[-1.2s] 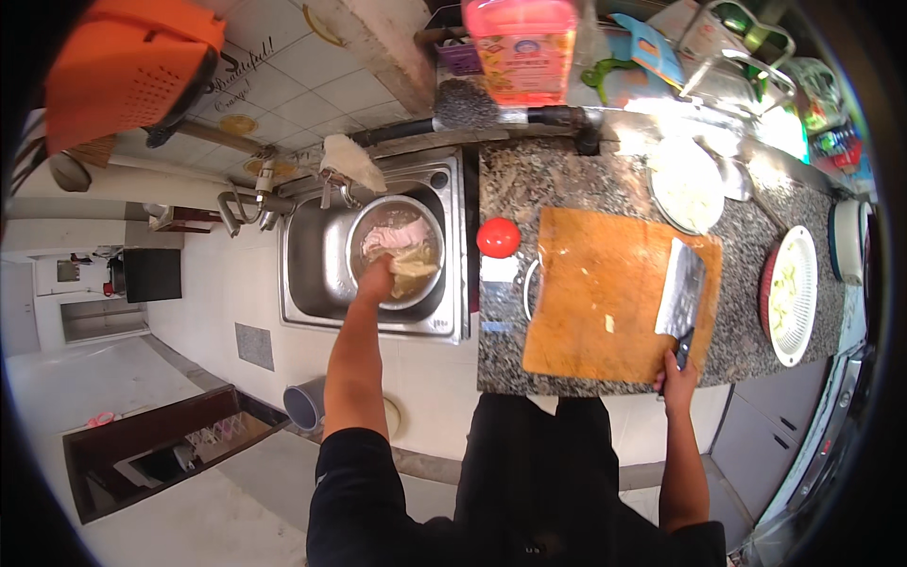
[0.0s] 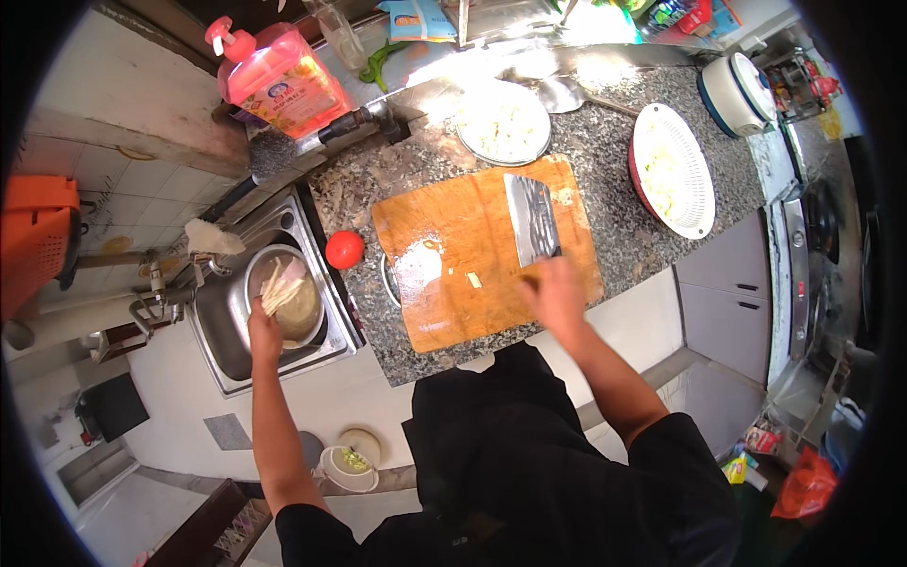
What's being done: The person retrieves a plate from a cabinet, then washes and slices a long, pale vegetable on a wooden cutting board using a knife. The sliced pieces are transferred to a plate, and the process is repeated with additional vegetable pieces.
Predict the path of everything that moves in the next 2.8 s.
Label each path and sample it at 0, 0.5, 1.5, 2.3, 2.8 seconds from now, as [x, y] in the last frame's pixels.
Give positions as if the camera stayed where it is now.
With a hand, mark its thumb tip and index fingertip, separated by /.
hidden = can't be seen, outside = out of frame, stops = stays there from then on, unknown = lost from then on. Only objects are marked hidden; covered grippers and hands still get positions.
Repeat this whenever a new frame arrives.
bunch of long pale vegetable strips: [279, 291] [258, 294] [474, 241] [477, 240] [472, 247]
left hand: [268, 311]/[266, 297] [257, 314]/[254, 306] [477, 260]/[459, 239] [470, 254]/[460, 249] [458, 276]/[453, 258]
right hand: [521, 289]/[536, 266] [481, 286]/[480, 280] [563, 280]/[572, 263] [575, 273]/[582, 252] [573, 275]/[573, 252]

